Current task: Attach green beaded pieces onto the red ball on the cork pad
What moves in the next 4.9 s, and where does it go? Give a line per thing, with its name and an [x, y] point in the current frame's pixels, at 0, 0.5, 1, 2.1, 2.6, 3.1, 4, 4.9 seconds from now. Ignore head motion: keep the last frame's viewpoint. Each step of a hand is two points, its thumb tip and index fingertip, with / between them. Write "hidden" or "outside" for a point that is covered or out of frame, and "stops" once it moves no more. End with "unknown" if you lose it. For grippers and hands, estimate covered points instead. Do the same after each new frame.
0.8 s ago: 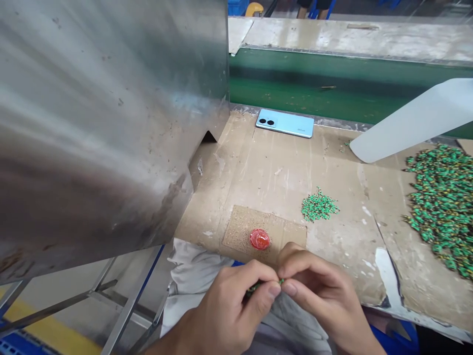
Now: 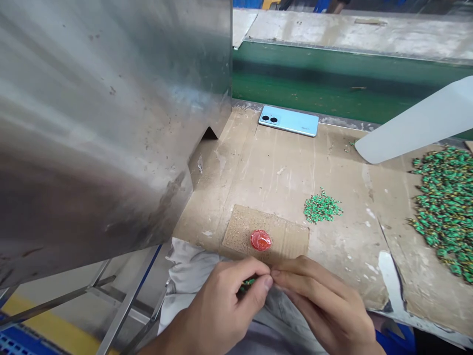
small green bead piece: [277, 280] [274, 277] [271, 245] [278, 270] [265, 282] [266, 288] hidden hidden
green and gold beaded body: hidden hidden [233, 262] [246, 275] [260, 286] [266, 294] [271, 314] [272, 308]
left hand: [268, 276]/[274, 294] [265, 273]/[270, 290] [235, 253]/[238, 263] [254, 272]/[250, 269] [262, 290]/[261, 280] [270, 301]/[270, 287] [277, 321]/[271, 315] [268, 311]/[283, 310]
right hand: [283, 285]/[269, 284] [280, 274]/[279, 283] [276, 252]/[271, 253] [281, 271]/[278, 280] [269, 282]/[268, 293] [269, 286]/[270, 302] [268, 322]/[265, 322] [286, 311]/[270, 319]

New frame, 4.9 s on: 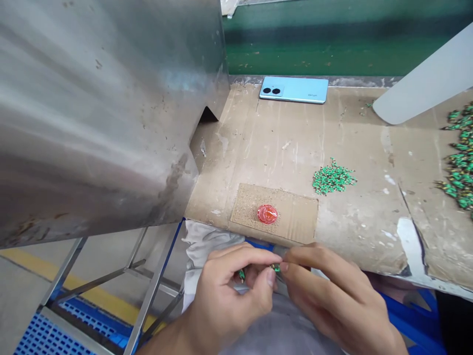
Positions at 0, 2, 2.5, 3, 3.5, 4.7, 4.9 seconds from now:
small green bead piece: hidden [351, 181] [323, 211] [283, 255] [282, 221] [276, 218] [277, 218]
left hand: [273, 271]/[287, 270] [265, 243]/[270, 262] [291, 250]/[306, 272] [283, 248]/[290, 267] [260, 233]/[273, 233] [249, 230]/[247, 229] [249, 230]/[248, 230]
right hand: [291, 271]/[275, 277] [355, 183]/[351, 188] [296, 263]/[289, 269] [287, 254]/[281, 261] [286, 226]/[283, 234] [280, 220]/[277, 225] [281, 220]/[277, 226]

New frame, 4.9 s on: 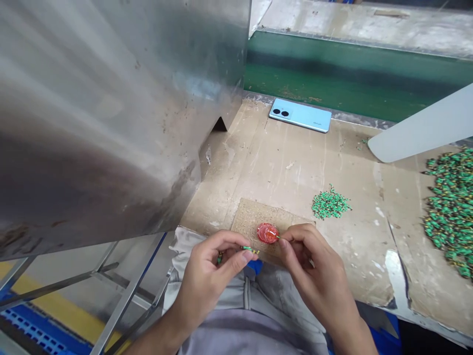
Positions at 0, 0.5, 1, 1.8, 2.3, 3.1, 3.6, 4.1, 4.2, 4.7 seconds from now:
small green bead piece: [279, 238] [281, 244] [284, 258] [276, 280] hidden hidden hidden hidden hidden hidden
green and gold beaded body: [251, 250] [256, 257] [268, 274] [275, 285] [278, 296] [281, 302] [282, 296] [284, 297] [285, 301] hidden
green and gold beaded body: [220, 259] [222, 264] [231, 269] hidden hidden hidden hidden hidden hidden [232, 254]
left hand: [252, 249]/[249, 248] [258, 257]/[259, 248] [268, 264]/[263, 264] [283, 288]/[278, 281] [284, 287]/[285, 296] [272, 285]/[283, 306] [282, 300]/[288, 294] [270, 288]/[283, 303] [275, 294]/[293, 305] [236, 258]/[226, 233]
right hand: [282, 241]/[279, 246] [285, 249]/[282, 255] [286, 263]/[282, 268] [281, 278]/[279, 292] [276, 281]/[277, 302] [278, 299]/[278, 315] [290, 302]/[283, 305] [288, 306]/[283, 312] [291, 307]/[287, 311] [407, 232]/[412, 227]

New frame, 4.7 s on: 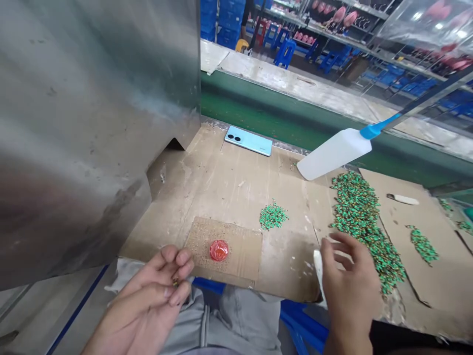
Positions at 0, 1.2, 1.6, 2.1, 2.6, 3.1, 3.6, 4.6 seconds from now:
small green bead piece: hidden hidden hidden [230, 255] [228, 255] [228, 255] [228, 253] [214, 296]
green and gold beaded body: [176, 282] hidden hidden [194, 279] [193, 264] [197, 265] [196, 267] [210, 302]
left hand: [181, 286]/[172, 259] [224, 299]/[224, 318] [218, 303]/[209, 328] [200, 282]/[212, 264] [197, 267]/[196, 264] [199, 266]/[201, 265] [198, 268]/[201, 267] [217, 305]/[215, 293]
right hand: [321, 235]/[325, 231] [230, 297]/[225, 311] [224, 309]/[213, 319] [232, 258]/[229, 265] [230, 258]/[228, 266] [230, 258]/[228, 266] [231, 258]/[229, 266] [215, 297]/[214, 310]

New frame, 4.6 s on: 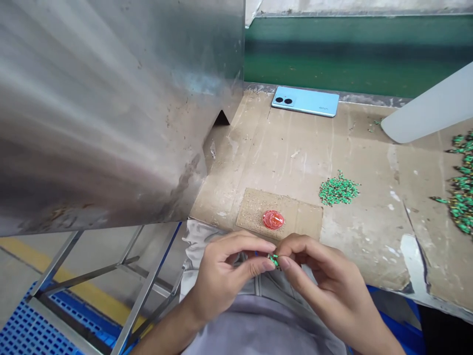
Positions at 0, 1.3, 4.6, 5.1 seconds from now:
green and gold beaded body: [273, 260] [278, 272] hidden hidden
left hand: [280, 263]/[279, 253] [280, 266]/[279, 275] unknown
right hand: [277, 257]/[277, 268] [276, 275]/[272, 281] [348, 190]/[340, 192] [360, 192]/[355, 194]

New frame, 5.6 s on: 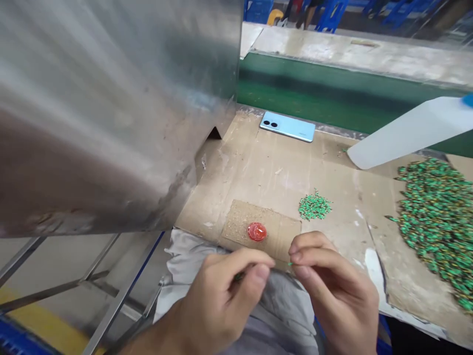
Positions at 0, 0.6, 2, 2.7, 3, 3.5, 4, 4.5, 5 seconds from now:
small green bead piece: [290, 263] [269, 268] [266, 236] [270, 250] [265, 257] [264, 262] [255, 269] [253, 272] hidden
green and gold beaded body: hidden hidden hidden [234, 254] [243, 261] [248, 268] [254, 275] [254, 277] [257, 282]
bunch of green beaded pieces: [239, 277] hidden hidden hidden hidden [223, 260] [223, 269] [223, 269] [224, 272]
left hand: [268, 276]/[274, 278] [264, 275]/[276, 282] [226, 239]/[231, 236] [238, 248]/[240, 254] [245, 253]/[249, 250] [251, 262]/[249, 265] [254, 272]/[254, 269] [254, 273]/[256, 272] [258, 275]/[259, 279]
right hand: [291, 261]/[290, 263] [276, 270]/[269, 273] [270, 239]/[267, 245] [274, 255]/[271, 261] [267, 258]/[266, 268] [268, 263]/[266, 273] [261, 269]/[259, 282] [261, 271]/[259, 283] [262, 274]/[261, 290]

